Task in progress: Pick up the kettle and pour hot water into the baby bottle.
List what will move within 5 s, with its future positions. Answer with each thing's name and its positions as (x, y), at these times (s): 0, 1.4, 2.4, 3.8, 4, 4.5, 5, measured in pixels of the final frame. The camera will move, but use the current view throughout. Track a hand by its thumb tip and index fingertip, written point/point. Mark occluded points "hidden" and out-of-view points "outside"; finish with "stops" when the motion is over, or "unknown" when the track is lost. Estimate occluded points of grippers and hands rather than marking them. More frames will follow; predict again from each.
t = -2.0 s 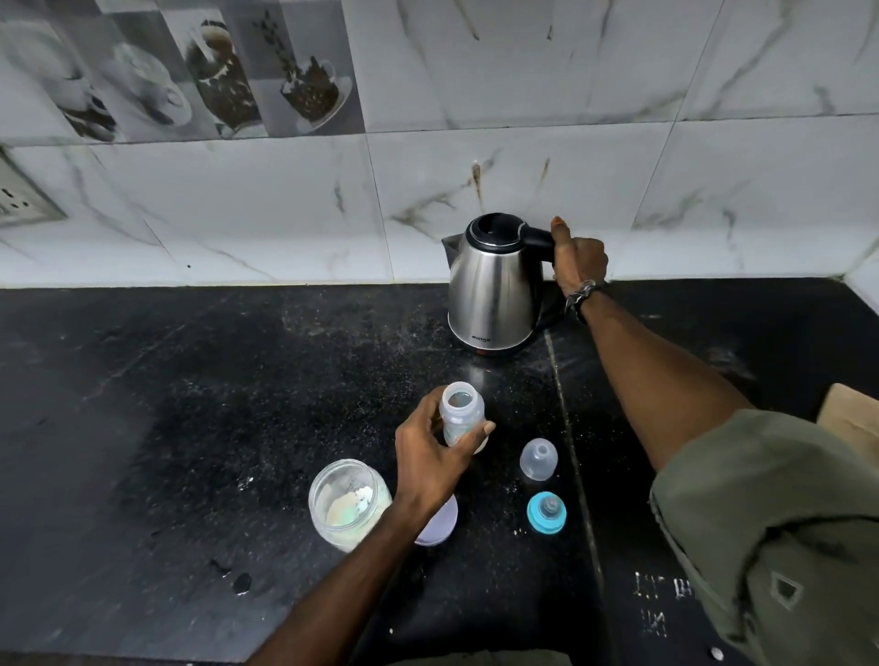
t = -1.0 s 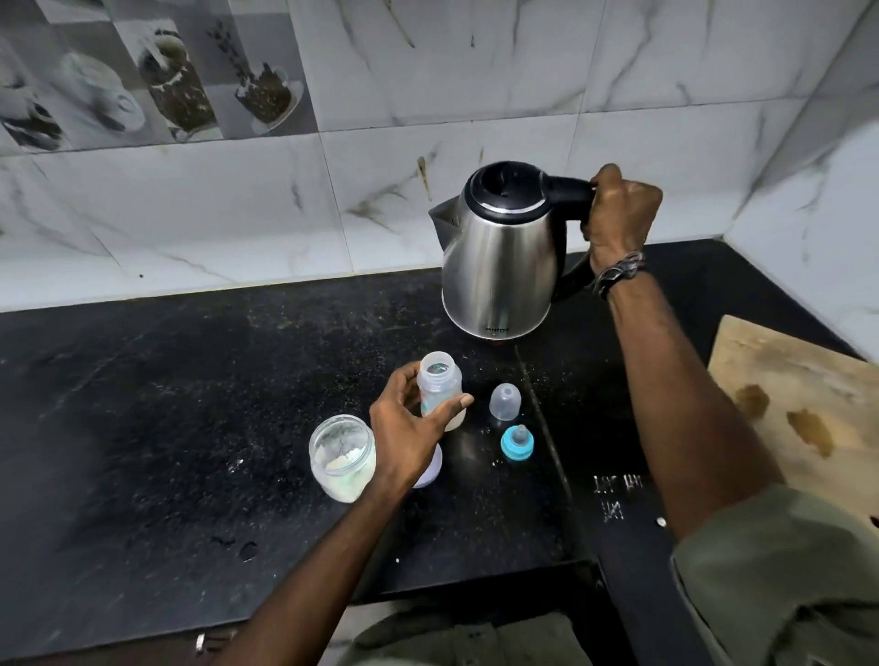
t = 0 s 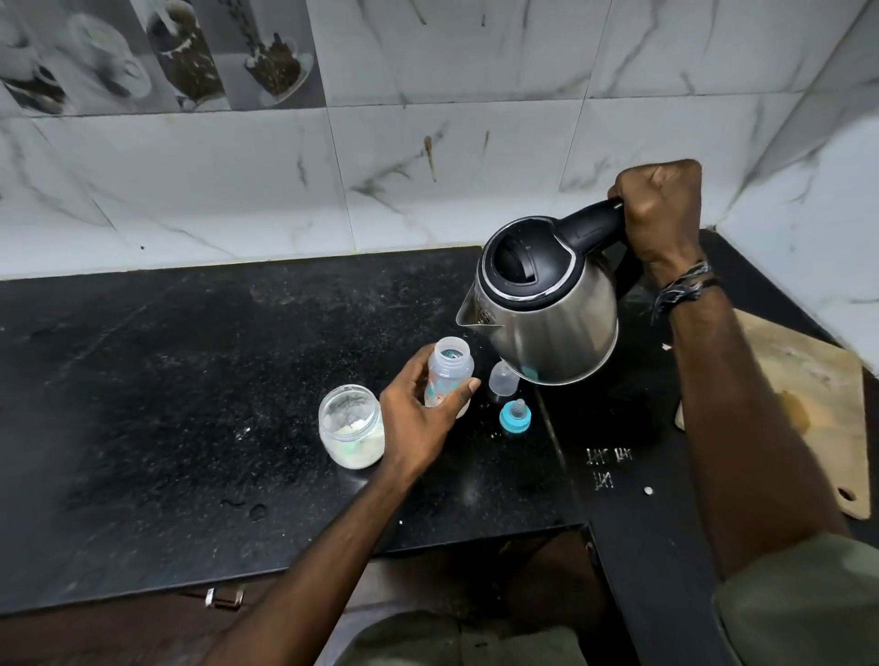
right hand: (616, 181)/(622, 216) (593, 190)/(609, 221) (579, 184)/(602, 210) (562, 181)/(590, 204) (560, 182)/(589, 203) (561, 180)/(592, 197) (559, 179)/(593, 196)

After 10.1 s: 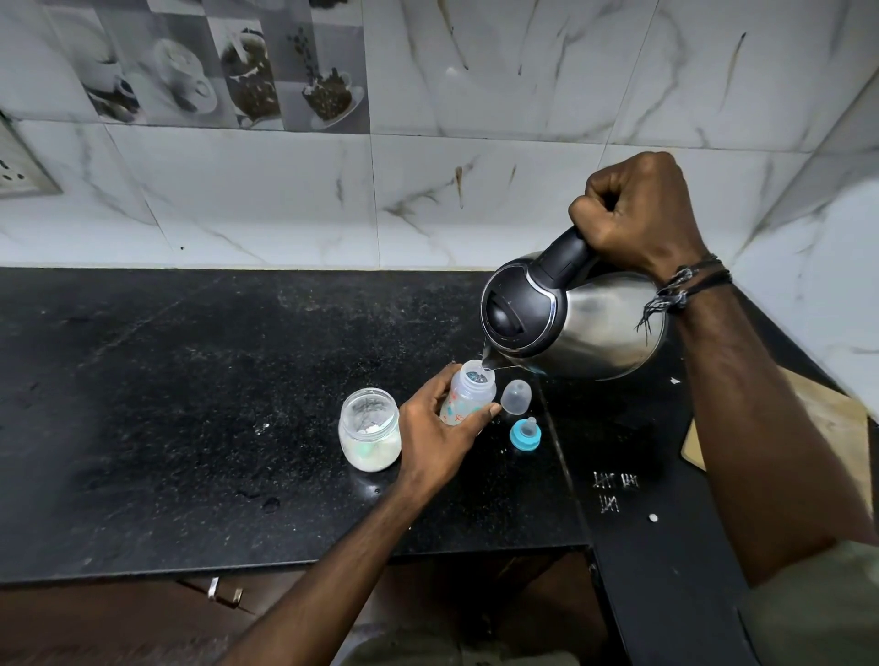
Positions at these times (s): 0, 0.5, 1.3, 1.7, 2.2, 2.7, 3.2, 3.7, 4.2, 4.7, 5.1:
stainless steel electric kettle: (571, 316) (570, 314) (568, 312) (568, 312) (567, 313) (571, 314) (572, 318) (573, 321) (546, 286) (488, 252) (476, 249)
clear patterned baby bottle: (468, 394) (468, 391) (468, 391) (467, 389) (467, 391) (469, 391) (470, 389) (472, 387) (466, 378) (459, 371) (471, 369)
left hand: (496, 404)/(479, 371) (493, 401)/(472, 366) (491, 397)/(464, 364) (490, 398)/(468, 365) (493, 398)/(467, 365) (495, 398)/(467, 365) (493, 396)/(468, 363) (495, 393)/(465, 364) (488, 383)/(459, 358) (480, 374)/(453, 351) (488, 373)/(459, 350)
right hand: (588, 207)/(616, 223) (587, 205)/(614, 223) (583, 204)/(611, 222) (584, 203)/(613, 220) (583, 205)/(613, 221) (587, 206)/(613, 222) (603, 209)/(627, 232) (630, 222)/(650, 252) (613, 210)/(628, 236) (550, 200)/(550, 228) (532, 211)/(530, 232)

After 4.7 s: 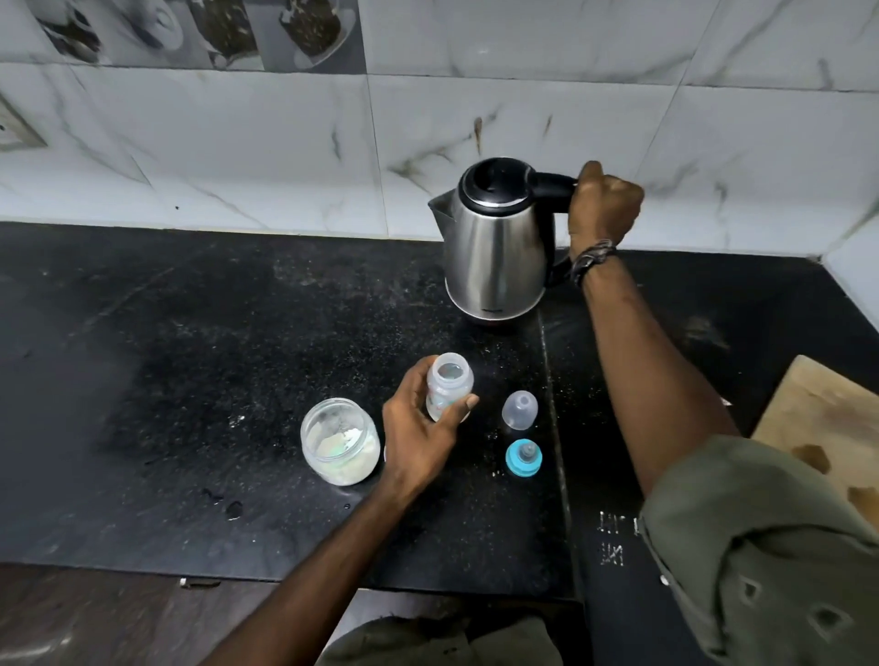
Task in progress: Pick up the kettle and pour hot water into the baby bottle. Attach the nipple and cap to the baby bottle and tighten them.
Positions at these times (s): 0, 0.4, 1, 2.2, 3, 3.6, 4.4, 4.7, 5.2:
stainless steel electric kettle: (496, 242) (487, 231) (481, 236) (470, 256) stops
clear patterned baby bottle: (449, 387) (465, 384) (461, 386) (467, 428) (464, 433) (466, 446) stops
bottle nipple with blue ring: (525, 457) (525, 457) (525, 457) (530, 452) (522, 395) (484, 417) (484, 425) (488, 418) (482, 423)
left hand: (473, 394)/(445, 361) (484, 390)/(455, 358) (480, 395)/(451, 362) (485, 446)/(463, 404) (490, 451)/(466, 406) (493, 454)/(483, 407) (489, 459)/(481, 412) (496, 457)/(482, 410) (487, 456)/(480, 408)
right hand: (587, 171)/(583, 210) (566, 182)/(560, 211) (554, 192)/(549, 215) (500, 458)/(538, 432) (509, 414)/(538, 364) (486, 443)/(497, 361) (454, 462)/(498, 347) (483, 446)/(495, 351) (445, 457)/(526, 339)

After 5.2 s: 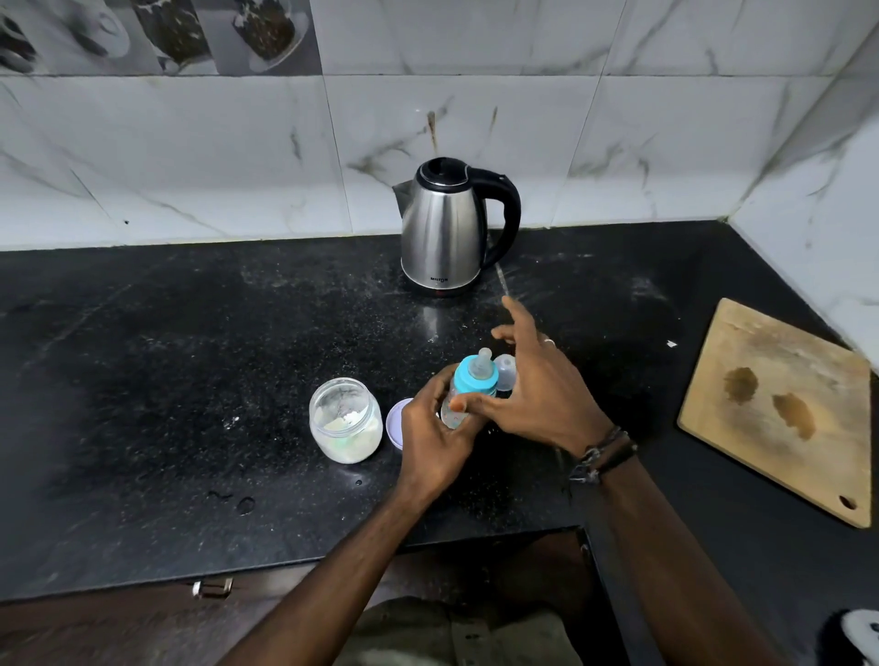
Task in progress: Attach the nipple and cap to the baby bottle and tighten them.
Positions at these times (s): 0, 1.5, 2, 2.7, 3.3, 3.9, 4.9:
clear patterned baby bottle: (461, 405) (451, 405) (449, 402) (446, 400) (433, 390) stops
bottle nipple with blue ring: (477, 373) (462, 370) (457, 369) (452, 365) (437, 360) (443, 360) (446, 359)
clear dome bottle cap: (505, 372) (505, 372) (505, 372) (505, 372) (505, 372) (499, 371) (450, 345)
left hand: (481, 409)/(472, 364) (474, 404)/(458, 363) (458, 394)/(444, 359) (455, 395)/(444, 354) (463, 384)/(434, 351) (461, 385)/(432, 353) (467, 380)/(437, 347)
right hand: (452, 405)/(504, 296) (453, 398)/(486, 302) (441, 389)/(468, 320) (438, 387)/(448, 325) (472, 330)/(481, 307) (498, 381)/(503, 352) (454, 366)/(435, 316)

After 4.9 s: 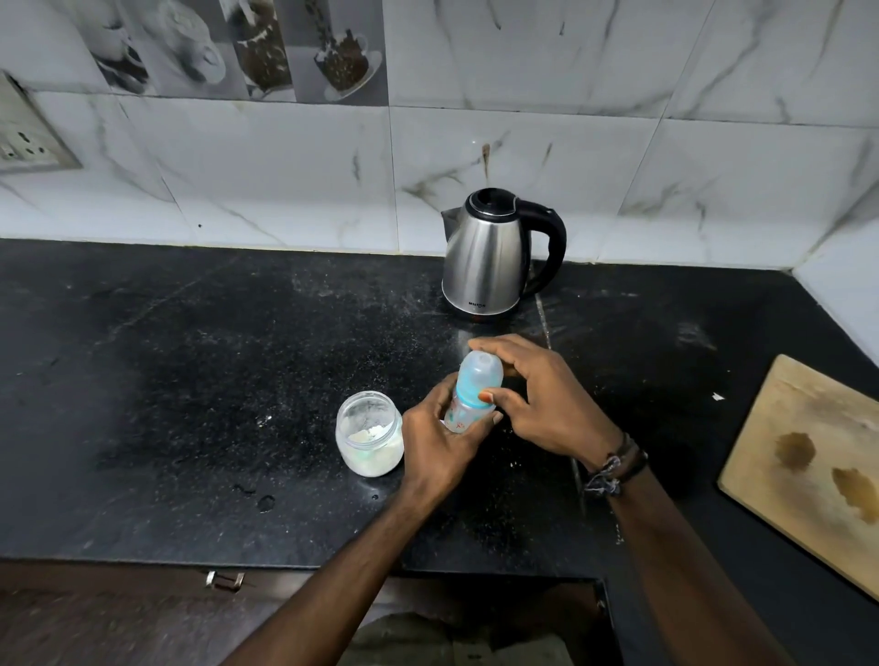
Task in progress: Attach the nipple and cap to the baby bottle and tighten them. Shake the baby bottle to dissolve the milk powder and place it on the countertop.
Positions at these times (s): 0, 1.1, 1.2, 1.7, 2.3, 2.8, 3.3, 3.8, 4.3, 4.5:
clear patterned baby bottle: (466, 412) (475, 420) (471, 420) (463, 418) (469, 422) (507, 399) (508, 406) (517, 394) (523, 387) (521, 397)
bottle nipple with blue ring: (477, 384) (492, 391) (486, 387) (477, 387) (483, 397) (550, 363) (550, 366) (562, 360) (573, 358) (566, 362)
clear dome bottle cap: (481, 372) (500, 383) (492, 377) (482, 376) (486, 379) (565, 352) (566, 353) (579, 348) (588, 349) (580, 350)
left hand: (495, 409)/(469, 371) (502, 416)/(474, 373) (501, 413)/(477, 373) (493, 417)/(472, 408) (486, 421)/(468, 380) (503, 465)/(494, 432) (492, 491)/(495, 502) (486, 483)/(481, 496) stops
right hand: (483, 393)/(470, 341) (461, 402)/(522, 376) (459, 405)/(511, 369) (453, 382)/(483, 363) (461, 436)/(467, 394) (534, 371)/(517, 374) (533, 378)/(523, 371) (536, 378)/(529, 373) (549, 378)/(532, 372) (547, 381)/(530, 375)

